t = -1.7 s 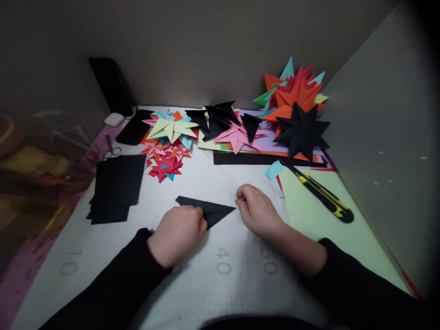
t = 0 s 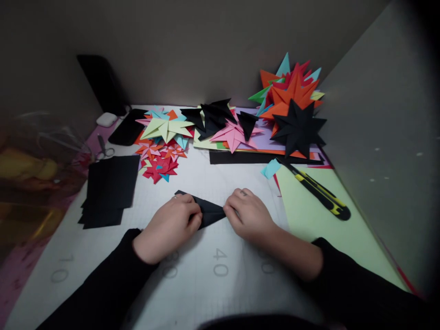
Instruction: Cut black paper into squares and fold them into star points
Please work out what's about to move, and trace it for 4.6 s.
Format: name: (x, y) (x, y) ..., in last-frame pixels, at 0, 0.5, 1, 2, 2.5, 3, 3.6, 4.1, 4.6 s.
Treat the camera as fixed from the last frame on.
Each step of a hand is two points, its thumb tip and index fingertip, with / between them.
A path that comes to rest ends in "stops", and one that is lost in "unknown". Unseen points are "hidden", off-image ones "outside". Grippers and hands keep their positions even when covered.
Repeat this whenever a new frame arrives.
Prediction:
black paper star point, partly folded: (207, 211) (207, 211) (207, 211) (202, 212) (196, 213) (195, 210) (195, 215) (209, 211) (211, 215)
left hand: (199, 213)/(198, 223) (199, 211)/(194, 223) (197, 211)/(192, 222) (194, 212)/(188, 223) (169, 213)/(162, 226) (239, 270)/(214, 224) (175, 252)/(167, 226) (208, 230)/(209, 207) (206, 214)/(214, 201)
right hand: (227, 205)/(229, 212) (225, 205)/(228, 210) (224, 206)/(227, 207) (228, 224)/(218, 215) (226, 232)/(218, 215) (228, 229)/(219, 215) (229, 225)/(218, 216) (239, 218)/(231, 212) (226, 217)/(226, 215)

